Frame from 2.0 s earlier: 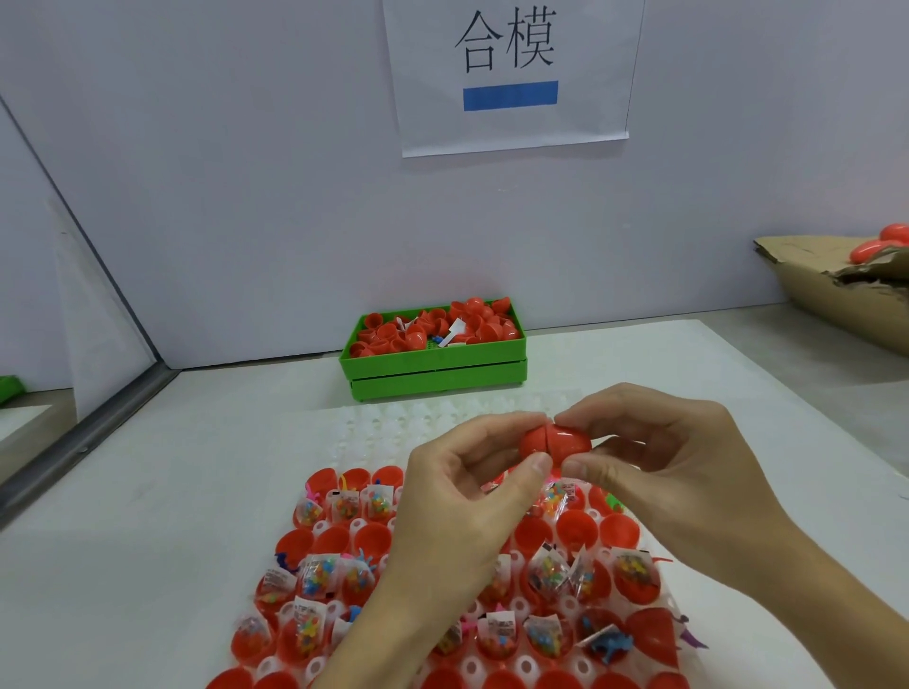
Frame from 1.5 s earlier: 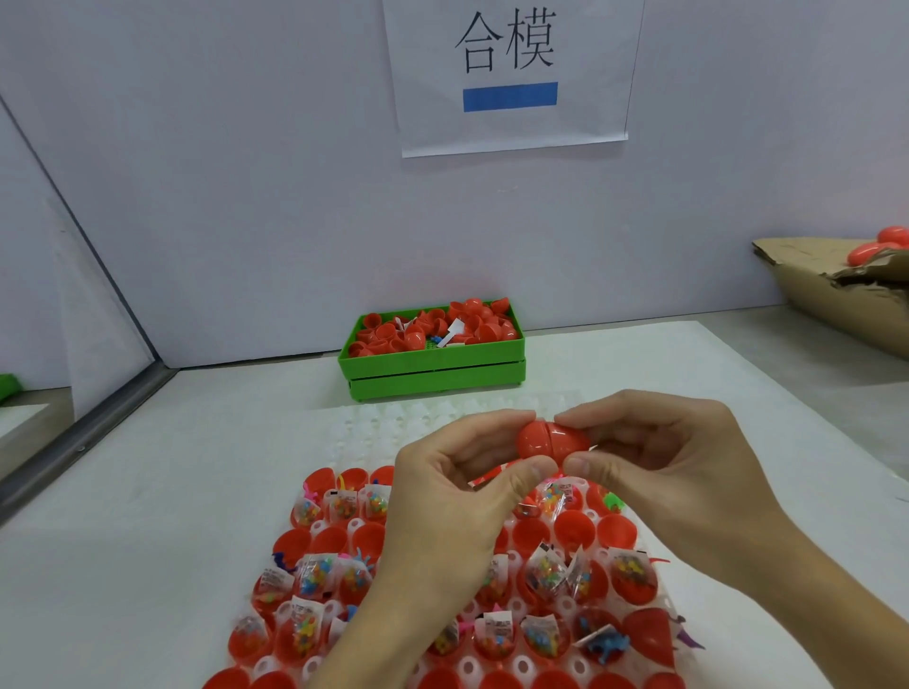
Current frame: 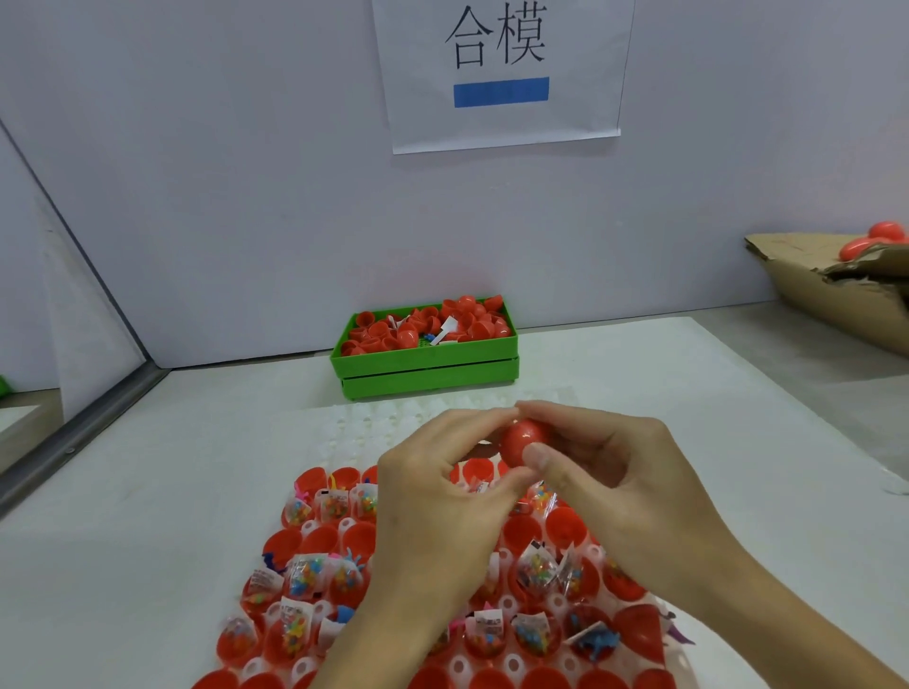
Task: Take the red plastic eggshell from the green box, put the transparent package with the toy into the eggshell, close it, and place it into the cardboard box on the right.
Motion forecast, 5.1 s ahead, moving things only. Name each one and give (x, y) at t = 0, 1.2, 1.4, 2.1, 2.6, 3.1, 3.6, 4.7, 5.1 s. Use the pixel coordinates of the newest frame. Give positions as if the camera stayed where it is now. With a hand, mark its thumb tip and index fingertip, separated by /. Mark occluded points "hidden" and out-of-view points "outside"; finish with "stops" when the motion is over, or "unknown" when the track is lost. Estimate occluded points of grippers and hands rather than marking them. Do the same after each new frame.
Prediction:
red plastic egg: (524, 442) (532, 439) (538, 441) (525, 437) (527, 457) (472, 403) (450, 392) (810, 227) hidden
left hand: (554, 458)/(543, 401) (556, 464)/(538, 395) (552, 469)/(546, 400) (531, 454)/(528, 414) (528, 482)/(529, 442) (457, 397)/(495, 399) (453, 396)/(452, 382) (606, 430)/(597, 404) (584, 428)/(588, 429)
right hand: (526, 454)/(512, 404) (542, 443)/(507, 400) (545, 435)/(524, 384) (535, 450)/(525, 411) (531, 462)/(530, 443) (583, 407)/(553, 347) (568, 421)/(544, 388) (798, 227)/(777, 236) (756, 248)/(741, 235)

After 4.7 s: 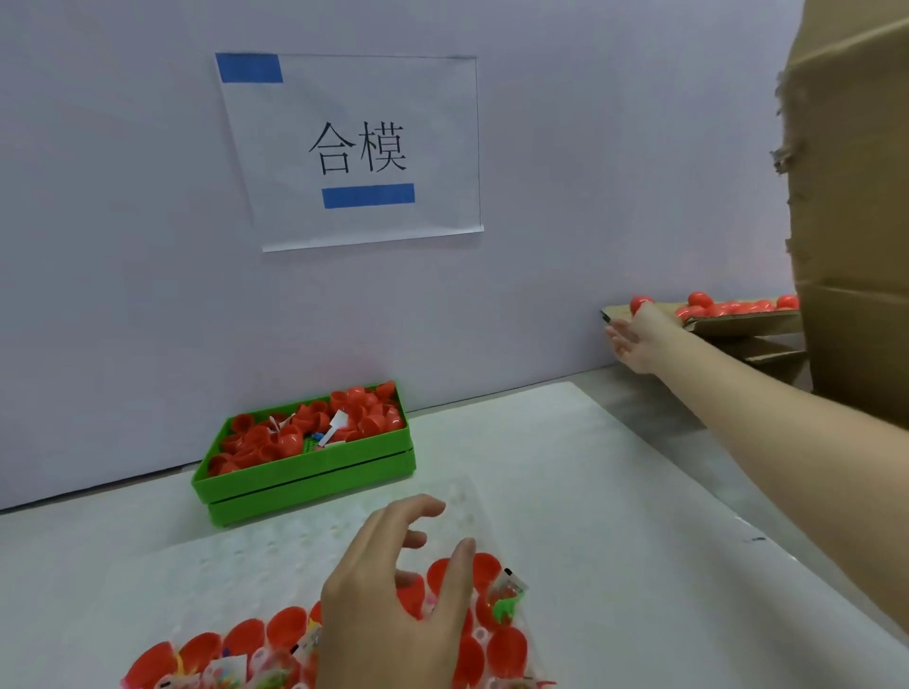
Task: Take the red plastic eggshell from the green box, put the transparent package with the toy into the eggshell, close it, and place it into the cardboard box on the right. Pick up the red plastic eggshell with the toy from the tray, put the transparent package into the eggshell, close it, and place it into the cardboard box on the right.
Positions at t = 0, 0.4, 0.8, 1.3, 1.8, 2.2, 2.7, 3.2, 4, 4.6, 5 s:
clear plastic tray of red eggshells: (327, 654) (327, 654) (327, 654) (327, 654) (327, 654) (365, 680) (470, 626) (453, 637) stops
red plastic egg with green toy and packet: (494, 595) (494, 595) (494, 595) (494, 595) (494, 595) (494, 595) (494, 595) (494, 595) (494, 595) (584, 542) (580, 535)
left hand: (487, 544)/(471, 522) (467, 541)/(466, 550) (451, 545)/(460, 574) (443, 539)/(459, 565) (141, 521)/(170, 497) (132, 577)/(183, 563) (248, 531)/(290, 524) (258, 542)/(281, 519) (240, 563)/(262, 538) stops
right hand: (633, 306)/(620, 313) (606, 324)/(593, 312) (456, 452)/(429, 453) (505, 505)/(490, 493) (488, 509)/(476, 494) (504, 498)/(488, 482) (582, 452)/(558, 462) (568, 463)/(552, 482) (555, 506)/(553, 518) (559, 503)/(559, 513) (562, 498)/(560, 509)

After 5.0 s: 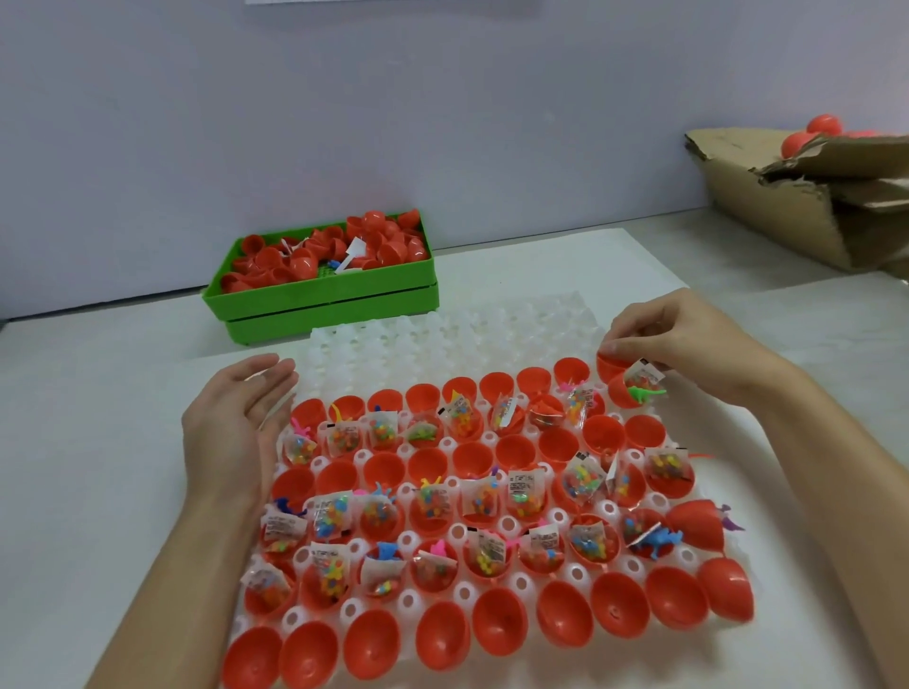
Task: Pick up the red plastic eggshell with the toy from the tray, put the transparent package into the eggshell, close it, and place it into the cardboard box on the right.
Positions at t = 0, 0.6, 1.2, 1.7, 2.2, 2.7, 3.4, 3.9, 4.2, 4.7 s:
red plastic egg with green toy and packet: (628, 379) (589, 337) (405, 263) (367, 274) (380, 295) (373, 285) (361, 282) (365, 275) (370, 270) (371, 253)
left hand: (260, 381)/(277, 357) (292, 298)/(332, 293) (474, 293)/(444, 265) (448, 288)/(430, 271) (476, 301)/(464, 279) (477, 293)/(455, 266) (474, 304)/(461, 281) (470, 288)/(464, 269) (457, 274)/(456, 265) (466, 293)/(458, 262)
right hand: (600, 346)/(597, 355) (590, 287)/(591, 293) (474, 245)/(478, 266) (445, 229)/(440, 235) (444, 259)/(439, 272) (442, 242)/(422, 255) (456, 279)/(460, 287) (459, 269)/(459, 273) (456, 264)/(439, 242) (489, 259)/(458, 239)

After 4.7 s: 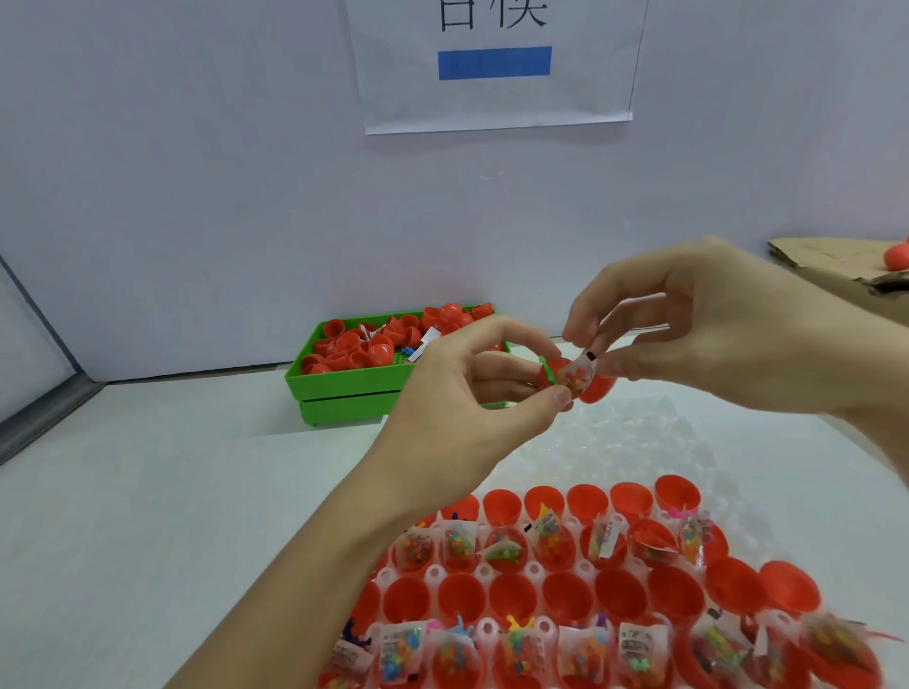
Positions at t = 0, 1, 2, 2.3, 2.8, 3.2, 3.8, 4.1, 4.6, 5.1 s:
red plastic egg with green toy and packet: (575, 378) (561, 390) (547, 372) (553, 369) (554, 369) (566, 368) (548, 367) (554, 356) (552, 333) (548, 330)
left hand: (570, 397)/(562, 364) (576, 397)/(562, 373) (564, 368)/(552, 364) (562, 367)/(552, 359) (559, 368)/(550, 360) (557, 370)/(550, 360) (566, 372)/(556, 363) (550, 373)/(547, 328) (566, 353)/(553, 297) (566, 362)/(552, 290)
right hand: (594, 362)/(569, 341) (545, 370)/(541, 339) (535, 347)/(529, 311) (561, 332)/(538, 296) (550, 347)/(536, 277) (588, 396)/(561, 371) (553, 393)/(546, 351) (556, 388)/(556, 339) (554, 371)/(551, 317) (557, 349)/(550, 316)

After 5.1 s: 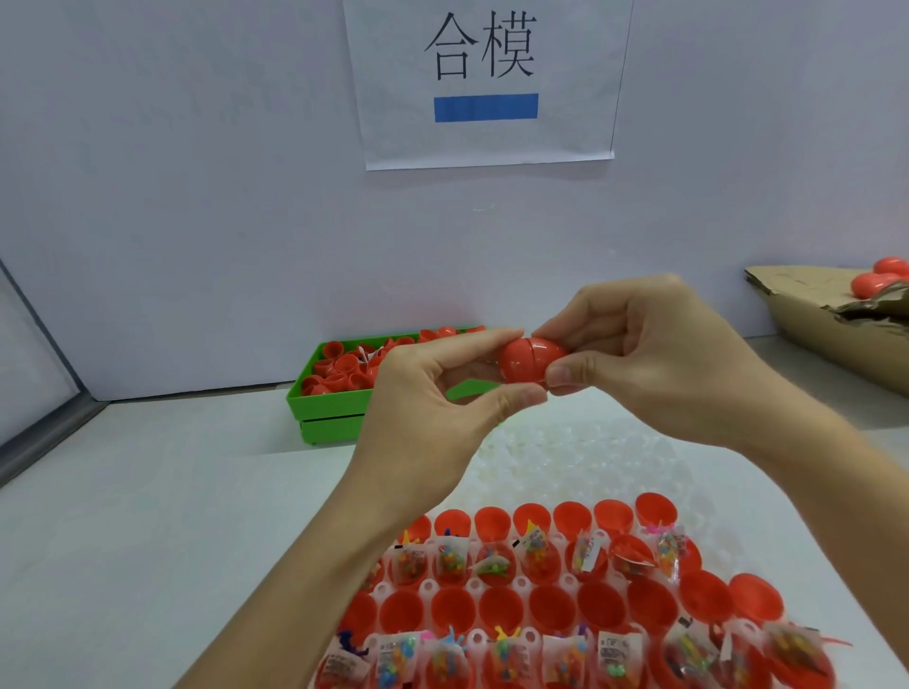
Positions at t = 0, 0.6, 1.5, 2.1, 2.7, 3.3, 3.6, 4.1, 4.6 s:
red plastic egg with green toy and packet: (531, 361) (526, 364) (519, 375) (521, 383) (521, 351) (507, 357) (521, 339) (507, 360) (495, 359)
left hand: (546, 391)/(534, 325) (522, 384)/(527, 333) (483, 379)/(516, 336) (499, 388)/(521, 381) (568, 372)/(524, 330) (514, 347)/(523, 328) (507, 333)/(522, 312) (482, 345)/(524, 349) (511, 360)/(496, 345)
right hand: (541, 377)/(533, 347) (533, 378)/(530, 351) (531, 384)/(520, 369) (535, 388)/(514, 382) (525, 338)/(491, 346) (513, 336)/(473, 335) (515, 363)/(493, 286) (491, 389)/(476, 323) (501, 391)/(479, 319)

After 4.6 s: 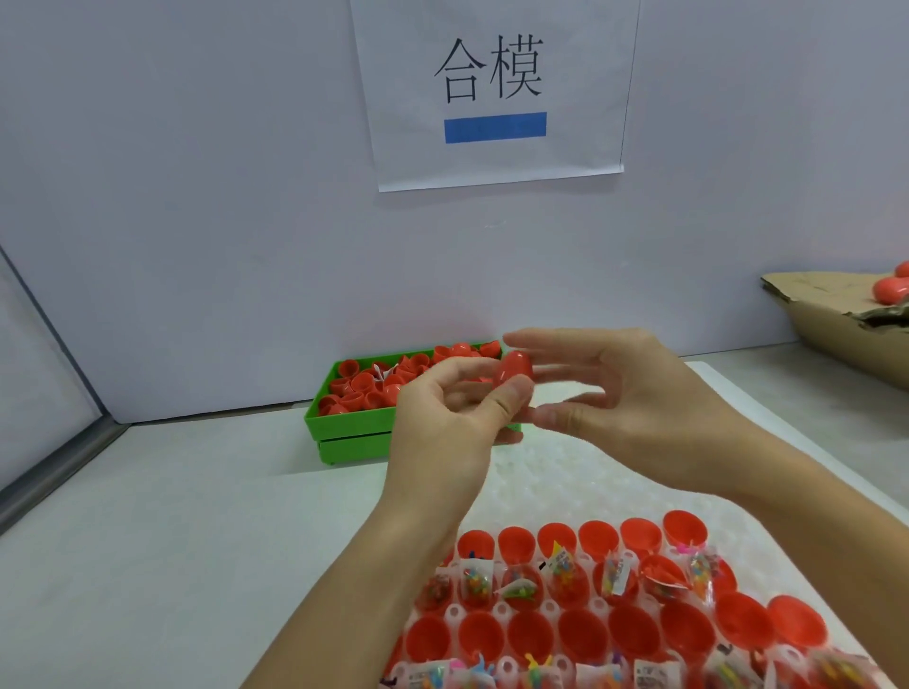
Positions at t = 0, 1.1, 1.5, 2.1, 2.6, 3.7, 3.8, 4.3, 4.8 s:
red plastic egg with green toy and packet: (516, 378) (509, 379) (514, 377) (518, 370) (494, 364) (759, 345) (774, 305) (840, 270) (875, 278)
left hand: (532, 378)/(515, 364) (480, 365)/(522, 366) (527, 366)/(551, 362) (524, 378)/(535, 341) (515, 371)/(507, 344) (492, 462)/(500, 454) (491, 460)/(501, 454) (502, 461)/(509, 459) (502, 473)/(507, 465)
right hand: (523, 410)/(498, 339) (532, 389)/(521, 373) (528, 383)/(514, 362) (542, 379)/(521, 355) (545, 364)/(525, 371) (767, 339)/(767, 340) (782, 302)/(791, 297) (831, 285)/(822, 285) (717, 366)/(696, 353)

